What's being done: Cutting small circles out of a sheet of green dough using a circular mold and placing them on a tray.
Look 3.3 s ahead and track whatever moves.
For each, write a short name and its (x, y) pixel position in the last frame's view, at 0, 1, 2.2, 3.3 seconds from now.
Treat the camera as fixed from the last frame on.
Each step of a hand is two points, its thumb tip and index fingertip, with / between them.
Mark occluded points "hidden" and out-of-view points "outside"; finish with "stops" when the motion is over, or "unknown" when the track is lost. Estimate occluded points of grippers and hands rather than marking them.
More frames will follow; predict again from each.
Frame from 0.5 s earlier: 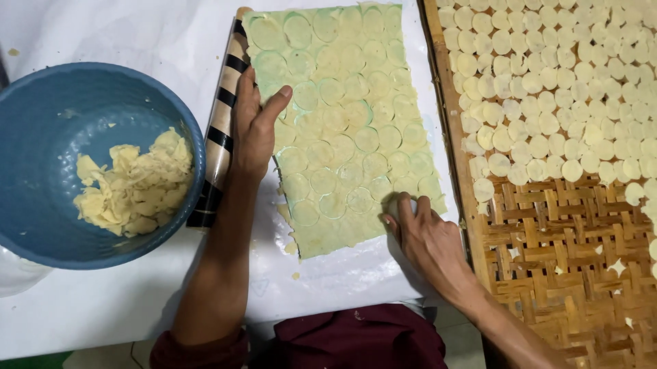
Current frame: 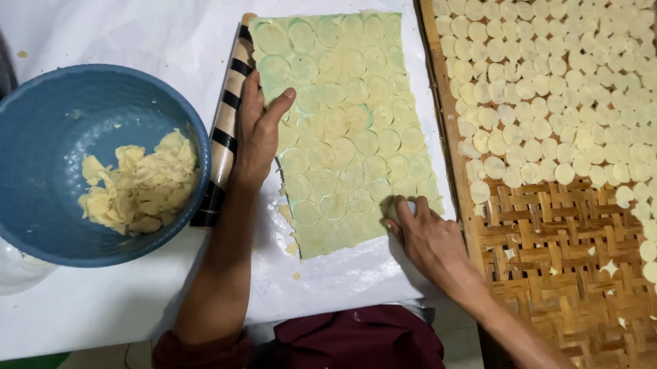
small circular dough mold: (407, 209) (380, 220) (361, 220) (338, 230)
right hand: (397, 223)/(408, 209) (370, 235)/(375, 217) (344, 232)/(357, 213) (326, 246)/(336, 230)

